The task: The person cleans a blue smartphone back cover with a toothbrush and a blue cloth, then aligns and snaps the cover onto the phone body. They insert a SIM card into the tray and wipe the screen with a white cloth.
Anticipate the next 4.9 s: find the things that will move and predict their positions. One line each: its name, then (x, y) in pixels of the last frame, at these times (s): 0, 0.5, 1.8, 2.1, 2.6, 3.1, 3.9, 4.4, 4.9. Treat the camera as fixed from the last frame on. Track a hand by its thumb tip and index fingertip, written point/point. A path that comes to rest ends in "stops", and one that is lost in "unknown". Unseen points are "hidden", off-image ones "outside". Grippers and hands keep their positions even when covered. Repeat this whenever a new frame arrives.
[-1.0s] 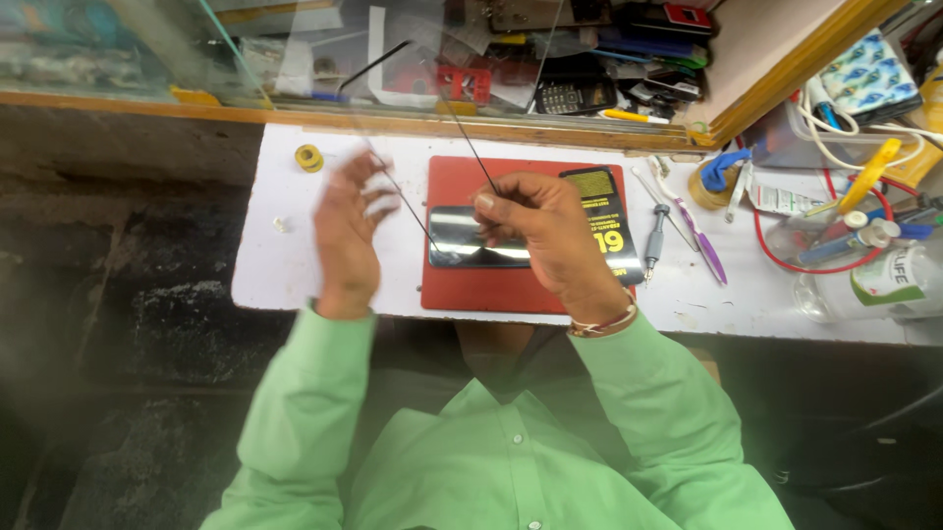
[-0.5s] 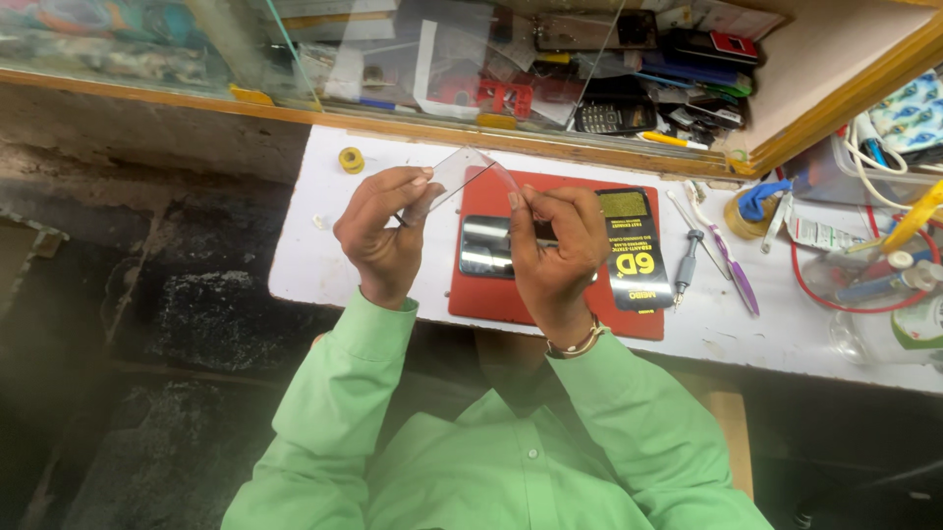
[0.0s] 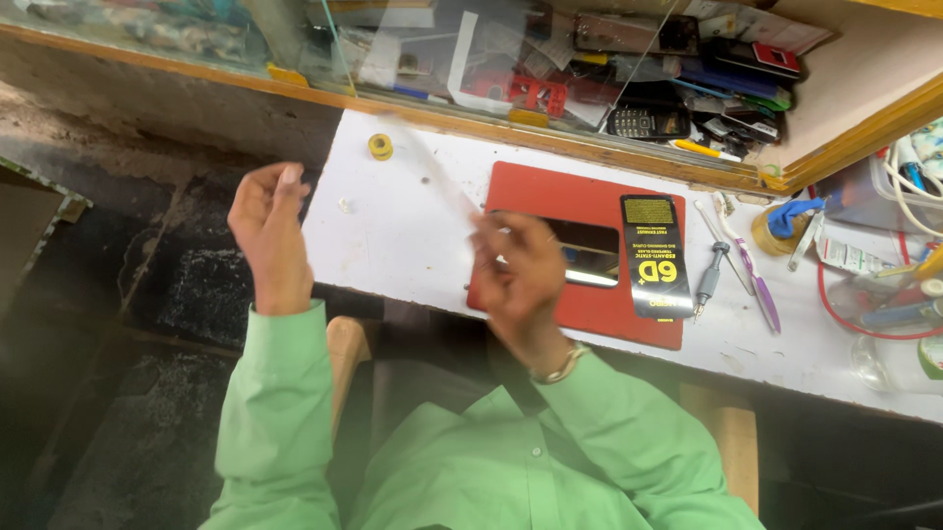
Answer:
black-rimmed glass screen protector: (439, 180) (367, 209) (359, 209) stops
black and yellow 6D backing sheet: (656, 256) (656, 256) (646, 252) (643, 252) (636, 250) (628, 246) (636, 250) (663, 270) (694, 254)
left hand: (296, 160)/(295, 158) (345, 200)/(343, 178) (381, 229)/(369, 217) (486, 281)/(485, 202) (492, 287)/(492, 205) (482, 274)/(473, 200) (608, 352)/(623, 255) (631, 354)/(656, 286) (708, 308)/(708, 244)
right hand: (475, 244)/(476, 225) (371, 253)/(372, 227) (615, 297)/(651, 273) (620, 298)/(660, 268) (617, 289)/(668, 250) (605, 309)/(643, 270) (889, 173)/(871, 153) unknown

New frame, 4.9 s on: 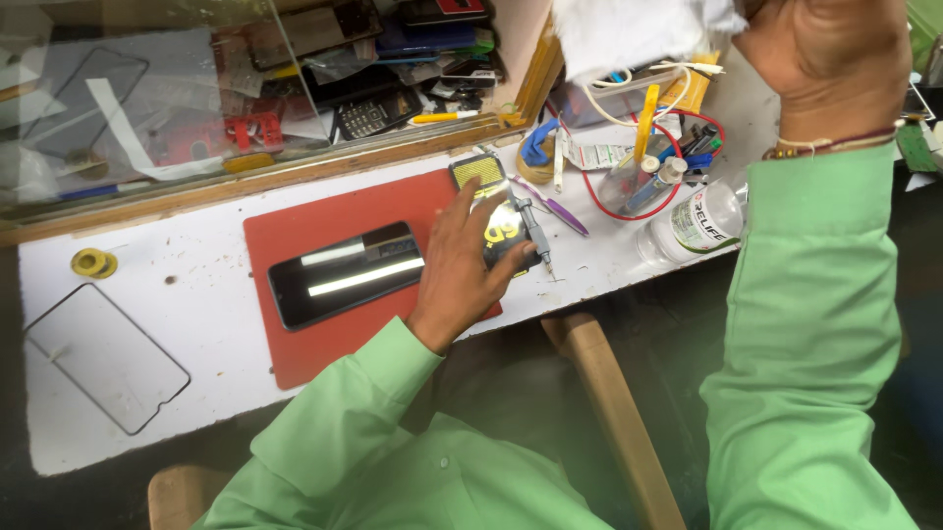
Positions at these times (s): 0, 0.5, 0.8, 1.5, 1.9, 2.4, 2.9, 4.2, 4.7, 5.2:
white cloth: (641, 32) (498, 238) (467, 280) (827, 205) (819, 195) (430, 266) (404, 281) (376, 258) (454, 269) (415, 290)
left hand: (530, 252)/(502, 195) (446, 226)/(471, 193) (429, 268)/(434, 236) (316, 327)/(284, 261) (319, 321)/(283, 245) (331, 330)/(278, 244) (333, 326)/(280, 245) (328, 324)/(271, 243) (329, 332)/(269, 242) (309, 329)/(271, 241)
right hand: (775, 11)/(764, 5) (548, 226)/(543, 193) (485, 272)/(488, 237) (830, 158)/(816, 150) (835, 150)/(827, 142) (422, 269)/(417, 250) (408, 260)/(405, 220) (298, 324)/(347, 238) (403, 333)/(442, 250) (340, 400)/(373, 291)

